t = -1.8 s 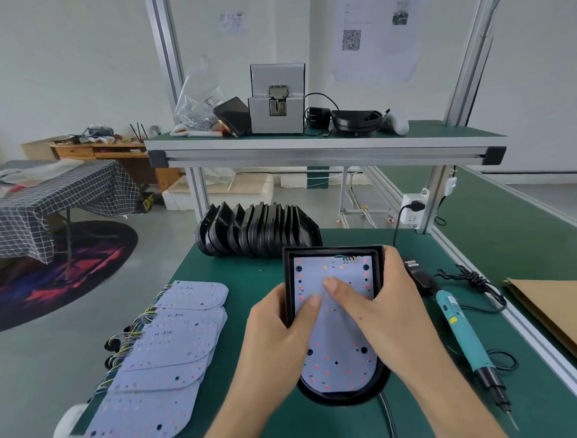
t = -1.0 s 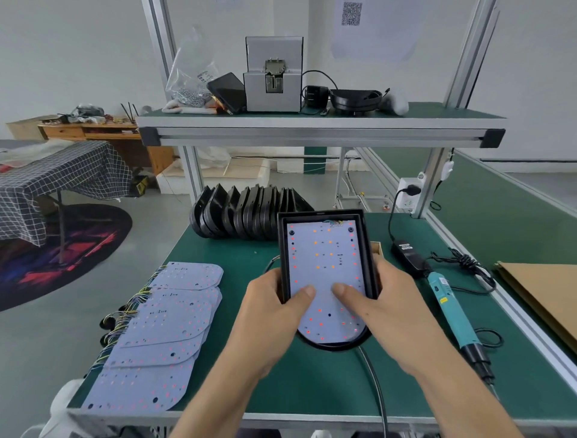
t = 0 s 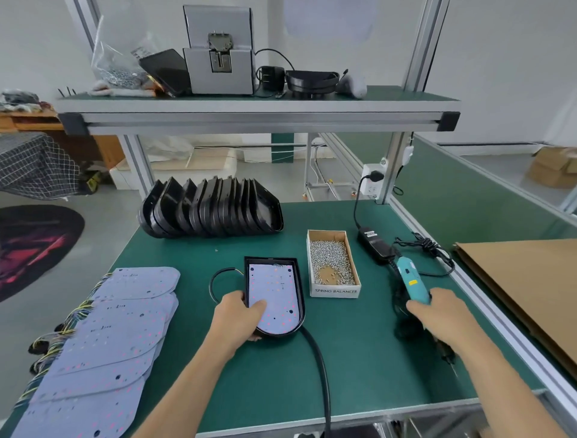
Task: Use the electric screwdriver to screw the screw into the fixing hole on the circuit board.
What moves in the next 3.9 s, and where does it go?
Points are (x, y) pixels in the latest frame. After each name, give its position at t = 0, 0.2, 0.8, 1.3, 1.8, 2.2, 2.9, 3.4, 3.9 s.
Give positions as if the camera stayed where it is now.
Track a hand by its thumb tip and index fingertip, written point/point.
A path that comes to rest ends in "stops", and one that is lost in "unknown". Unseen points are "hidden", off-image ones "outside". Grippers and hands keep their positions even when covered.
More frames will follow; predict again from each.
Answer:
teal electric screwdriver: (422, 298) (435, 278) (400, 281) (401, 279) (397, 281) (391, 282) (368, 244) (353, 246) (348, 247)
left hand: (260, 303)/(258, 309) (261, 300)/(256, 308) (304, 266)/(303, 268) (323, 273)/(326, 272) (323, 271)/(323, 270) (333, 273)/(322, 270) (294, 282)/(296, 285) (292, 285)/(298, 301) (290, 288)/(299, 299)
right hand: (410, 307)/(427, 314) (423, 276)/(417, 275) (404, 274)/(393, 273) (398, 278)/(387, 277) (411, 277)/(387, 277) (411, 279)/(387, 279) (398, 232)/(389, 224) (391, 229)/(380, 238) (386, 231)/(376, 241)

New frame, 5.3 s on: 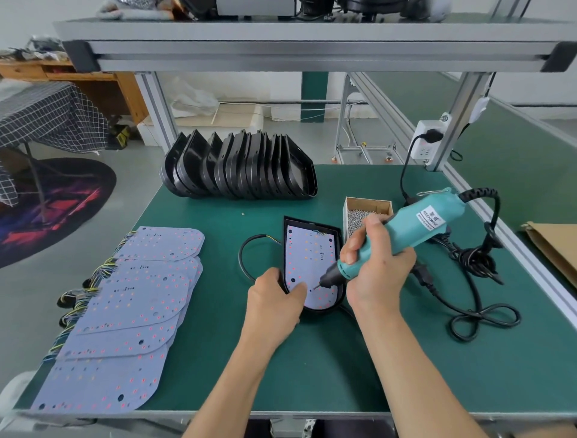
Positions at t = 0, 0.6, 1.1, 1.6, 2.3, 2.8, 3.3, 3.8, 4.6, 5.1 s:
black casing with LED circuit board and cable: (312, 265) (310, 265) (311, 266) (310, 267) (318, 278) stops
teal electric screwdriver: (397, 235) (388, 235) (379, 234) (378, 237) (498, 252) (474, 281) (469, 282) (480, 239) (475, 233) (479, 235)
left hand: (299, 286)/(285, 294) (300, 286)/(288, 294) (299, 286)/(288, 295) (299, 287)/(287, 296) (301, 249)/(291, 259) (369, 246)/(369, 246) (378, 233)/(376, 238) (346, 252)/(338, 250) (333, 245)/(336, 270) (336, 248)/(334, 278)
right hand: (366, 218)/(369, 226) (353, 220)/(358, 226) (342, 223)/(345, 233) (342, 222)/(345, 232) (481, 221)/(482, 230) (472, 254)/(469, 262) (463, 254)/(464, 262) (484, 205)/(479, 214) (463, 203)/(460, 211) (464, 206)/(462, 217)

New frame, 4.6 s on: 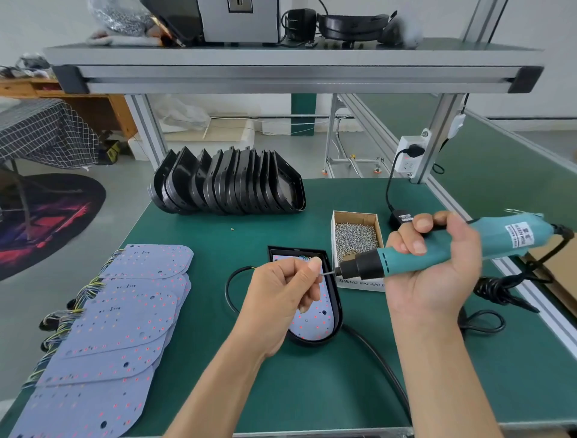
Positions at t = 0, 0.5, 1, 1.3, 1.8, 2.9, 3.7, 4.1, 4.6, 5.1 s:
teal electric screwdriver: (451, 247) (455, 249) (443, 250) (422, 229) (398, 227) (397, 224) (394, 224) (389, 226) (400, 223) (461, 277)
left hand: (318, 260)/(322, 285) (321, 263)/(320, 293) (322, 258)/(322, 257) (283, 272)/(264, 270) (289, 287)/(278, 281) (291, 283)/(278, 278) (291, 286)/(281, 279) (290, 286)/(280, 279) (290, 288)/(278, 280) (280, 254)/(267, 252)
right hand: (439, 218)/(436, 226) (440, 221)/(438, 231) (428, 224)/(425, 233) (397, 209)/(406, 214) (373, 211)/(381, 217) (370, 210)/(378, 216) (367, 207)/(376, 215) (362, 209)/(367, 214) (370, 207)/(376, 214) (451, 251)/(448, 259)

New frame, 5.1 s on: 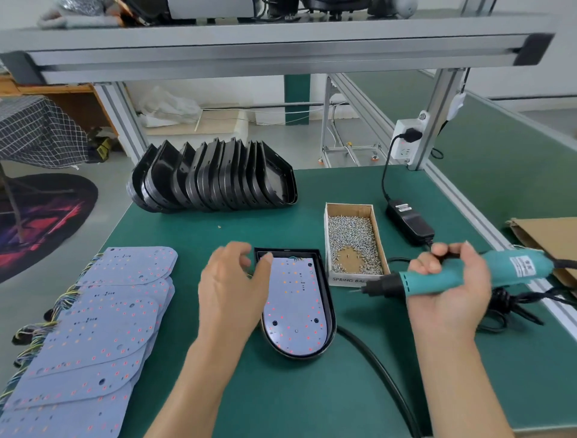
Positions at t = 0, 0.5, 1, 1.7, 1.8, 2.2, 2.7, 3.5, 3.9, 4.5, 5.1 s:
teal electric screwdriver: (464, 273) (454, 283) (454, 281) (453, 250) (448, 250) (445, 251) (445, 252) (372, 224) (354, 220) (350, 213) (348, 210)
small silver screw: hidden hidden hidden (314, 266) (317, 267) (318, 273) (321, 275) (278, 266) (267, 268) (264, 267) (262, 268)
left hand: (267, 254)/(253, 252) (352, 251)/(349, 244) (353, 251)/(348, 250) (312, 250)/(319, 272) (310, 256)/(320, 277) (311, 258)/(320, 281) (310, 260)/(317, 283) (271, 281)/(259, 288) (273, 287)/(262, 297) stops
right hand: (453, 244)/(450, 253) (451, 253)/(450, 261) (447, 252)/(447, 261) (460, 213)/(455, 225) (454, 214)/(452, 225) (445, 217)/(442, 228) (442, 219)/(439, 230) (352, 201)/(357, 210) (329, 201)/(336, 206) (319, 197)/(327, 203) (314, 192)/(321, 201)

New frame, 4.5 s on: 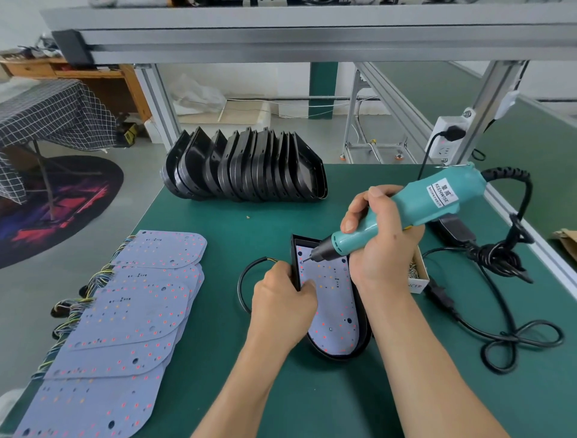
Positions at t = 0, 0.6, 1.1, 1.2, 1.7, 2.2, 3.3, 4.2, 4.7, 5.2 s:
black casing with LED circuit board and cable: (329, 295) (330, 297) (330, 298) (330, 298) (330, 298) (329, 294) (328, 293) (340, 282) (315, 274) (318, 279)
teal electric screwdriver: (400, 211) (403, 208) (402, 208) (403, 209) (406, 211) (434, 222) (493, 255) (444, 271) (425, 292) (426, 299)
left hand: (305, 279)/(291, 291) (305, 279)/(294, 291) (304, 282)/(294, 295) (305, 281)/(294, 294) (306, 280)/(295, 295) (308, 282)/(299, 296) (306, 281)/(305, 289) (311, 258)/(310, 264) (282, 252)/(282, 256) (286, 252)/(290, 256)
right hand: (367, 192)/(376, 199) (364, 187)/(373, 197) (361, 188)/(371, 197) (362, 188)/(373, 196) (368, 191)/(377, 199) (395, 195)/(399, 205) (489, 215)/(486, 229) (398, 254)/(387, 245) (379, 263)/(381, 274) (403, 283)/(426, 273)

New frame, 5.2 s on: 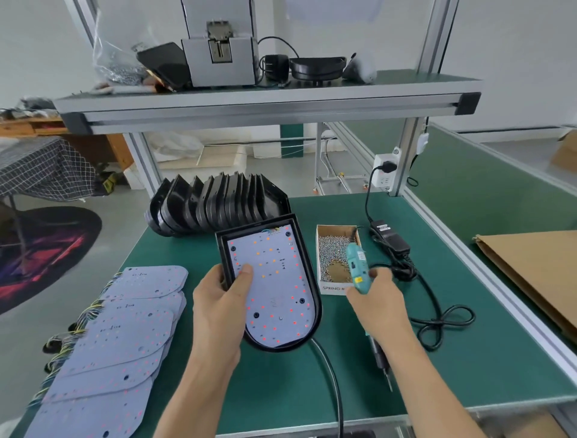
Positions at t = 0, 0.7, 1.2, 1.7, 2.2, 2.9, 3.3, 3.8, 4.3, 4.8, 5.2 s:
black casing with LED circuit board and cable: (271, 281) (279, 284) (292, 270) (258, 247) (275, 262) (259, 286) (257, 294) (342, 340) (411, 332) outside outside
left hand: (249, 266)/(253, 269) (257, 263)/(261, 266) (266, 239)/(269, 254) (227, 224)/(241, 221) (270, 252)/(299, 254) (248, 269)/(279, 284) (243, 267)/(276, 283) (319, 282)/(336, 296) (400, 279)/(386, 307) (558, 303)/(534, 284) (510, 319)/(512, 313)
right hand: (351, 287)/(369, 278) (361, 303)/(370, 294) (349, 279)/(305, 283) (330, 321)/(327, 337) (297, 353)/(301, 376) (273, 436)/(279, 434) (378, 372)/(364, 354) (357, 297)/(353, 283) (514, 305)/(423, 301) outside outside

